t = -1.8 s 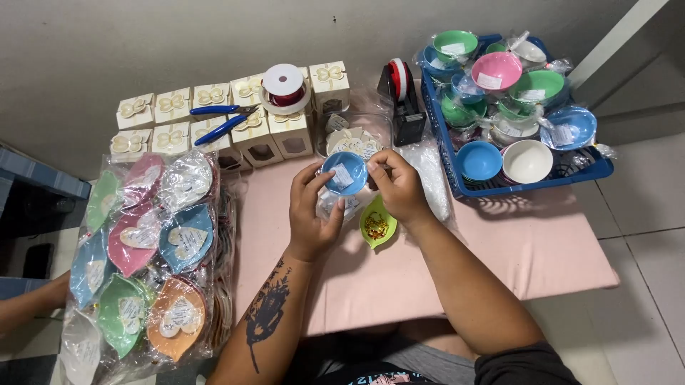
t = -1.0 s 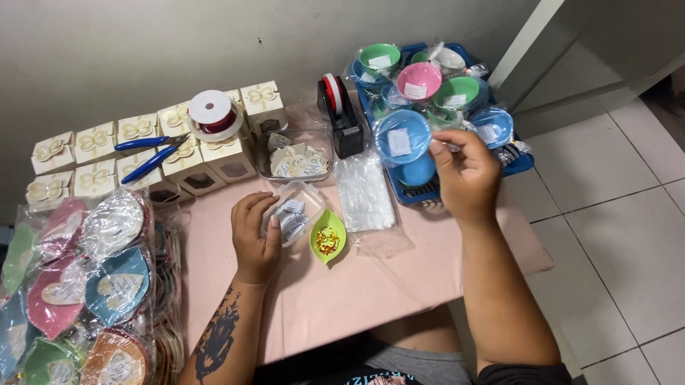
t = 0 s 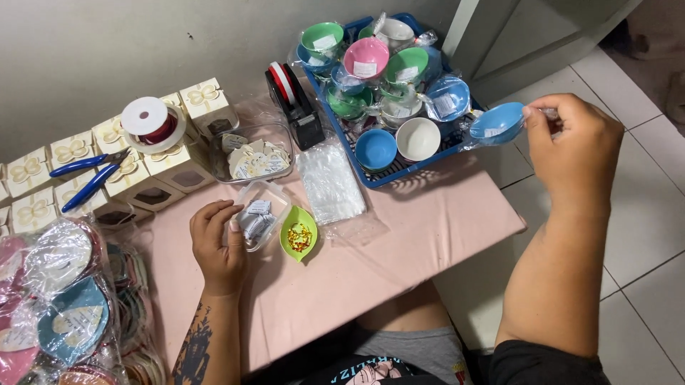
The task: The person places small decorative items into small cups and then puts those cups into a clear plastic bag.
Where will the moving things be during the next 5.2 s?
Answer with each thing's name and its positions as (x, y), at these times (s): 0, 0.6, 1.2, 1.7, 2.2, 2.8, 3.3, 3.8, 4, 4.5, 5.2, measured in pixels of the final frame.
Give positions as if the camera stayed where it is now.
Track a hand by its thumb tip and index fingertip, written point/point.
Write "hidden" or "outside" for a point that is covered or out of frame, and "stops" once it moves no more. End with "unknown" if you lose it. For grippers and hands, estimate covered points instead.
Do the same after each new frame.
blue cup wrapped in clear plastic: (498, 124) (528, 118) (473, 120) (467, 124) (453, 124) (460, 121) stops
left hand: (232, 221)/(239, 208) (235, 219)/(243, 208) (235, 220)/(243, 209) (236, 222)/(245, 210) (236, 222)/(247, 212) (248, 223)/(252, 214) (326, 258)/(330, 246) (328, 258)/(330, 233) (327, 256)/(329, 230) (324, 252)/(327, 220) (323, 255)/(325, 224)
right hand: (533, 110)/(535, 109) (556, 90)/(555, 92) (486, 102)/(481, 104) (473, 97)/(472, 98) (459, 103)/(454, 84) (407, 145)/(396, 135) (348, 247)/(345, 244) (341, 214)/(337, 201) (349, 215)/(346, 214) (341, 210)/(343, 214) (336, 206)/(335, 192)

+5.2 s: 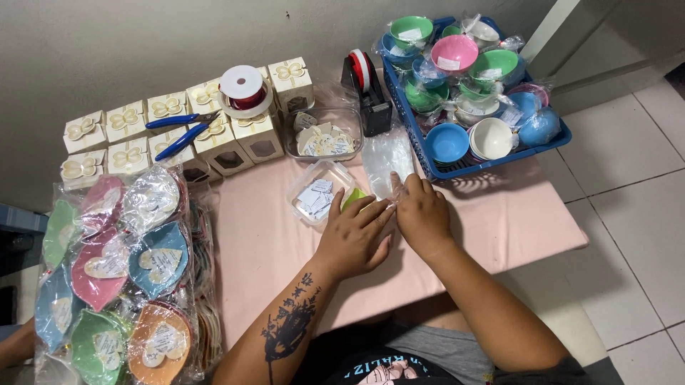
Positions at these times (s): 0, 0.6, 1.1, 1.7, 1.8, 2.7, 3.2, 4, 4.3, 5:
clear plastic bag: (390, 168) (389, 169) (388, 170) (400, 196) (408, 203) (322, 182) stops
left hand: (387, 239)/(393, 209) (385, 235)/(390, 208) (384, 235)/(389, 210) (383, 228)/(382, 205) (384, 228)/(381, 205) (283, 181)/(290, 176) (279, 178)/(280, 180) (278, 180)/(282, 179) (277, 185)/(283, 183) (270, 183)/(275, 182)
right hand: (398, 196)/(398, 183) (408, 199)/(413, 200) (406, 194)/(409, 190) (431, 202)/(429, 207) (447, 196)/(440, 201) (340, 168)/(347, 136) (347, 155)/(360, 147) (345, 159)/(357, 137) (346, 161)/(371, 136) (341, 168)/(350, 148)

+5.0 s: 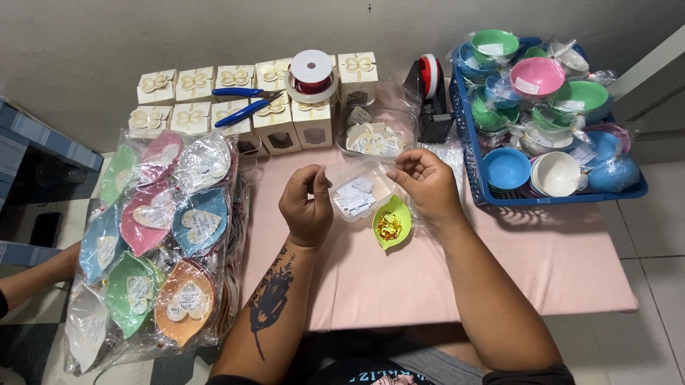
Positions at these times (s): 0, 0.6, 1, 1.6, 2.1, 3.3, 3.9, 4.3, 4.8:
clear plastic bag: (361, 182) (363, 185) (363, 184) (372, 179) (345, 178) (344, 187) (347, 189) (351, 181) (352, 180)
left hand: (317, 170)/(323, 170) (352, 181)/(352, 181) (350, 179)/(351, 181) (346, 176)/(338, 161) (337, 171)/(338, 152) (311, 164)/(328, 148) (317, 162)/(327, 164) (332, 177)/(355, 150) (341, 177)/(359, 160)
right hand: (388, 170)/(401, 152) (378, 186)/(382, 168) (375, 183)/(376, 183) (397, 166)/(396, 167) (360, 202)/(369, 203) (341, 225)/(330, 207) (348, 219)/(330, 202) (347, 221)/(335, 199) (344, 229)/(352, 209)

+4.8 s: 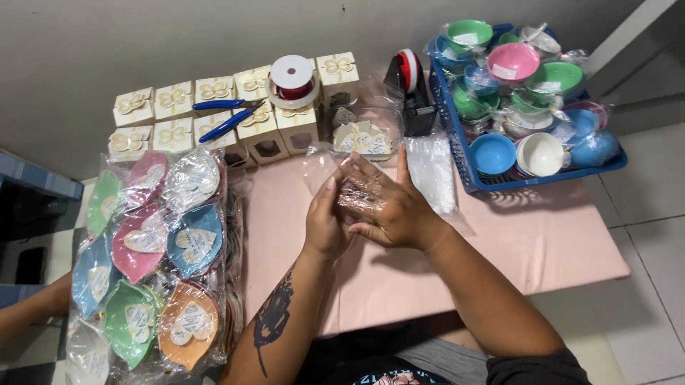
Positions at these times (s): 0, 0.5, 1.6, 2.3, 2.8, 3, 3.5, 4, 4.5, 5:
clear plastic bag: (345, 182) (331, 177) (327, 176) (312, 177) (316, 180) (325, 182) (353, 183) stops
small white cup: (543, 154) hidden (405, 181) (355, 185) (352, 185) (359, 185) (369, 180) (368, 176) (361, 175) (361, 183)
left hand: (333, 179)/(349, 161) (313, 183)/(331, 163) (310, 179)/(328, 167) (327, 179)/(337, 170) (350, 182)/(345, 165) (348, 183)/(347, 163) (370, 194)/(355, 160) (347, 178)/(337, 164) (327, 172)/(328, 160) (346, 175)/(337, 158)
right hand: (342, 232)/(347, 210) (506, 141)/(506, 134) (412, 201)/(407, 208) (371, 198)/(367, 204) (373, 200)/(367, 189) (376, 185)/(374, 176) (391, 170)/(390, 166) (387, 169)/(396, 156) (395, 163)/(390, 164) (398, 163)/(396, 168)

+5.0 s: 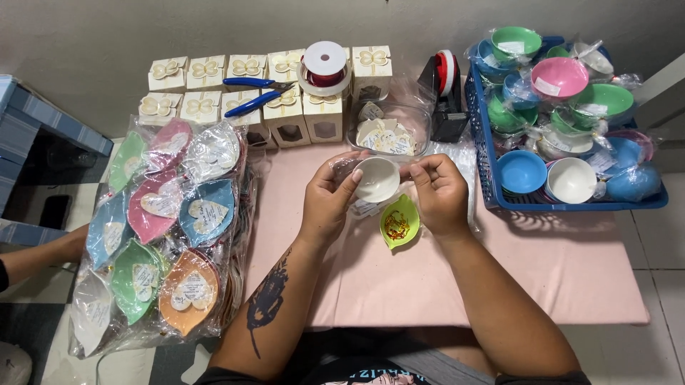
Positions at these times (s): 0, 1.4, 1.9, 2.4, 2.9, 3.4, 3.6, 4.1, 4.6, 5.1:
clear plastic bag: (371, 178) (373, 178) (346, 164) (346, 164) (347, 164) (352, 163) (357, 164) (361, 169) (364, 172) (366, 176)
small white cup: (376, 180) (367, 181) (332, 165) (332, 166) (333, 167) (333, 166) (336, 170) (341, 173) (345, 174) (355, 177)
small white paper label: hidden hidden hidden hidden hidden (401, 158) (406, 158) (396, 162) (389, 169) (381, 178)
left hand: (362, 170)/(356, 152) (364, 174)/(362, 156) (316, 159)/(317, 147) (315, 160)/(319, 151) (318, 161)/(325, 153) (310, 158)/(318, 149) (315, 158)/(326, 149) (322, 161)/(332, 155) (342, 166)/(338, 159) (351, 170)/(346, 160)
right hand: (417, 165)/(415, 170) (410, 169)/(399, 167) (400, 172)/(397, 157) (377, 188)/(378, 183) (385, 179)/(383, 179) (413, 160)/(406, 154) (422, 154)/(415, 151) (411, 160)/(412, 149) (406, 165)/(402, 155) (395, 179)/(392, 173)

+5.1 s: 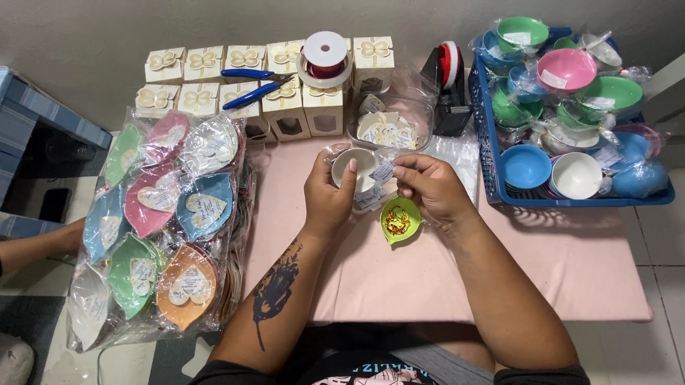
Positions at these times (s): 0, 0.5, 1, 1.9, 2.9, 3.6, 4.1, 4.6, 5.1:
clear plastic bag: (366, 169) (369, 172) (366, 173) (372, 172) (378, 169) (380, 175) (376, 175) (335, 162) (362, 174)
small white cup: (355, 170) (368, 172) (363, 174) (371, 173) (380, 168) (374, 179) (362, 180) (336, 172) (358, 180)
left hand: (351, 162)/(346, 152) (358, 172)/(356, 158) (350, 165)/(353, 152) (351, 163)/(360, 174) (376, 183)/(354, 139) (380, 199)/(376, 153) (370, 181)/(369, 156) (317, 155)/(341, 150) (345, 165)/(362, 156)
right hand: (396, 172)/(393, 166) (401, 160)/(399, 152) (384, 179)/(391, 161) (405, 158)/(403, 156) (408, 153)/(406, 151) (402, 160)/(393, 161) (397, 176)/(392, 164) (365, 211)/(363, 180) (363, 209)/(363, 167)

